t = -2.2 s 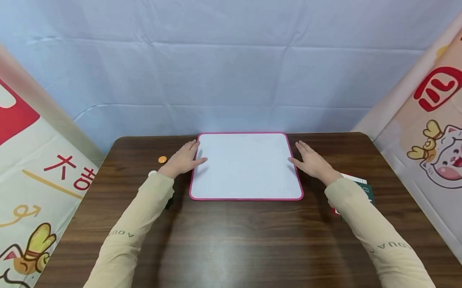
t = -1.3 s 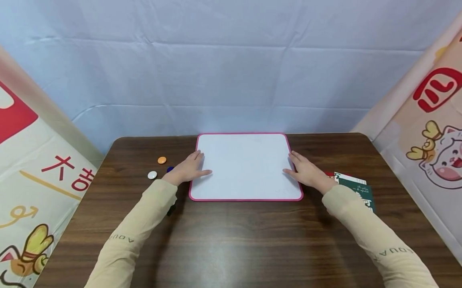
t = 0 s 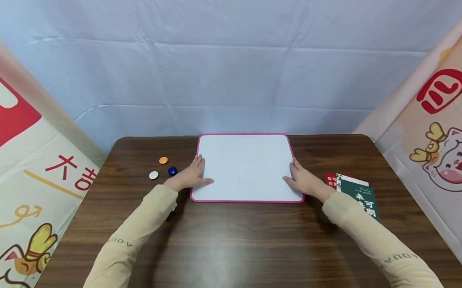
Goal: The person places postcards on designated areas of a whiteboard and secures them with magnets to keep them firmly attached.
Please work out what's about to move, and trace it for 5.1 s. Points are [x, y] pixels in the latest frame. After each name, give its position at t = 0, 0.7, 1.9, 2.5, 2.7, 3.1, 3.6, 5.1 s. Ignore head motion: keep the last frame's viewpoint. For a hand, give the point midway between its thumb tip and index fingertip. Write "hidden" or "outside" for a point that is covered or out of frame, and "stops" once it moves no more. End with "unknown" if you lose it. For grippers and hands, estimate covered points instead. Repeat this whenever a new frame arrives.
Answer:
pink-framed whiteboard: [247, 168] [247, 174] [248, 191] [249, 199] stops
right hand: [292, 171] [294, 178] [299, 197] [301, 206] [301, 207] [303, 206] [307, 202] [352, 190]

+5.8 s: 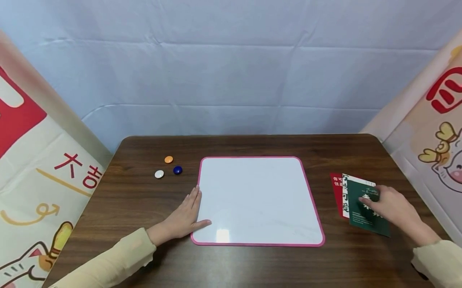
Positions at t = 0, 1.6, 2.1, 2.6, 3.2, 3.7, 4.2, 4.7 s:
green postcard: [367, 207] [367, 208] [370, 200] [363, 193] [346, 188] [333, 185] [319, 183] [304, 180]
right hand: [375, 195] [382, 205] [386, 197] [374, 188] [355, 181] [341, 177] [327, 175] [312, 172]

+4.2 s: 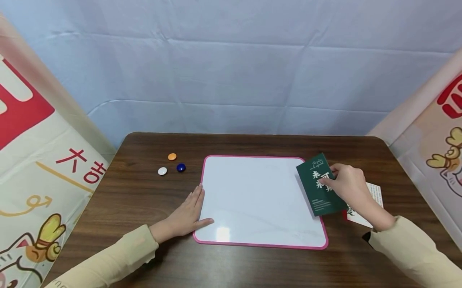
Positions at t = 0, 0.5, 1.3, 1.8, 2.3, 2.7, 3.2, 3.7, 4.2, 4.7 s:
green postcard: [321, 185] [306, 182] [280, 180] [267, 178] [255, 180] [245, 183] [237, 185] [230, 188] [225, 190] [221, 192]
right hand: [330, 177] [315, 174] [293, 172] [281, 172] [269, 175] [260, 177] [252, 179] [244, 183] [239, 186] [237, 189]

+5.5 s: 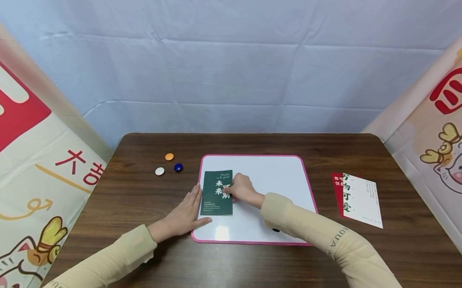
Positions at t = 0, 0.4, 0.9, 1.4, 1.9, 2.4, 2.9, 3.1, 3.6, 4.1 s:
right hand: [233, 190] [233, 188] [240, 182] [252, 181] [268, 182] [288, 183] [299, 185] [301, 187] [305, 190] [305, 190]

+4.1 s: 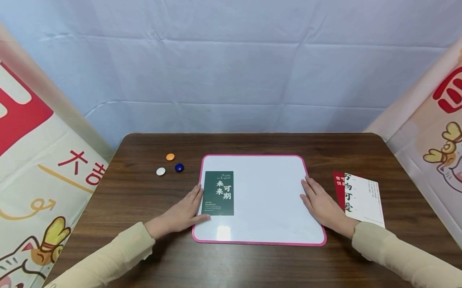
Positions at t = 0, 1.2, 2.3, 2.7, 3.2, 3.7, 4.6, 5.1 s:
white round magnet: [161, 171] [161, 171] [161, 171] [161, 171] [161, 171] [162, 172] [172, 171] [180, 168]
left hand: [213, 202] [198, 171] [175, 160] [170, 163] [168, 169] [168, 169] [178, 170] [186, 166]

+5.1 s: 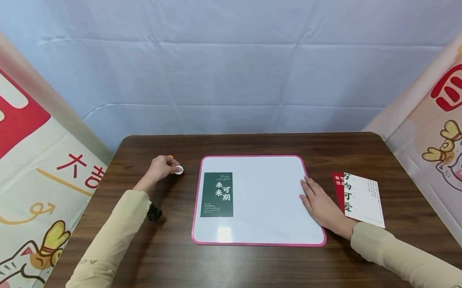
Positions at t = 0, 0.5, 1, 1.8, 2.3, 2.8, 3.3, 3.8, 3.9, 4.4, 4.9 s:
white round magnet: [178, 170] [189, 166] [197, 165] [209, 165] [214, 168] [217, 170] stops
left hand: [185, 168] [195, 164] [204, 164] [217, 162] [222, 165] [225, 168] [225, 169] [225, 168] [225, 168] [219, 164] [216, 170]

